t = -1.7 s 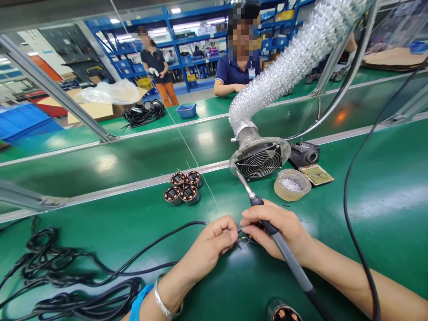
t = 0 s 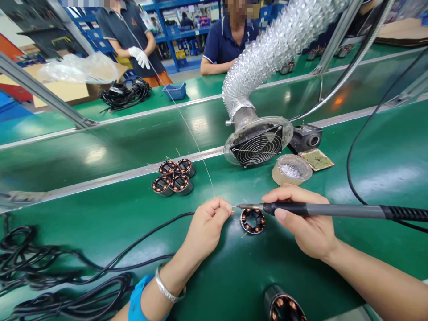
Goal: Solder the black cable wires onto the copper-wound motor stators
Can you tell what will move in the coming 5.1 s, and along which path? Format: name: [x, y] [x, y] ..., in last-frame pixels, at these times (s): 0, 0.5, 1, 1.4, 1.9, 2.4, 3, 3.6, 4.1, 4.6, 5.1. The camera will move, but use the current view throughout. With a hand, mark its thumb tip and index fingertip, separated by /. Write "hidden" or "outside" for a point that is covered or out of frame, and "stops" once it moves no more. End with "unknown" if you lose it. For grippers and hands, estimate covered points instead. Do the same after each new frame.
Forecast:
soldering iron with grey and black handle: [308, 210] [306, 234] [311, 235] [308, 235] [312, 237] [312, 236] [297, 224] [271, 225] [270, 233] stops
thin silver solder wire: [185, 122] [186, 123] [186, 122] [185, 121] [185, 121] [185, 122] [176, 111] [174, 107] [153, 104] [162, 106] [160, 105]
copper-wound motor stator: [253, 221] [253, 221] [253, 221] [253, 221] [253, 221] [253, 221] [253, 221] [245, 223] [240, 230] stops
left hand: [230, 207]/[229, 216] [230, 206]/[229, 217] [231, 208]/[230, 218] [231, 207]/[229, 217] [231, 206]/[229, 217] [231, 207]/[230, 217] [231, 211]/[232, 219] [238, 220]/[234, 230] [242, 219]/[235, 230] [235, 227]/[231, 232] [236, 221]/[231, 232]
right hand: [275, 207]/[267, 204] [276, 225]/[261, 220] [281, 227]/[265, 221] [277, 227]/[262, 222] [280, 227]/[265, 221] [280, 226]/[266, 219] [271, 209]/[261, 195] [248, 218]/[238, 214] [248, 223]/[236, 226] [243, 224]/[236, 225] [244, 225]/[236, 223]

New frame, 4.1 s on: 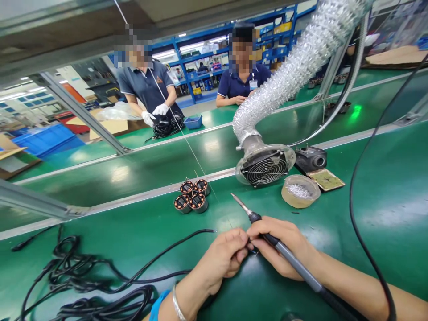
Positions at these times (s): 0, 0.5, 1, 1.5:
left hand: [254, 234]/[248, 245] [248, 241]/[245, 246] [249, 236]/[245, 248] [254, 230]/[244, 248]

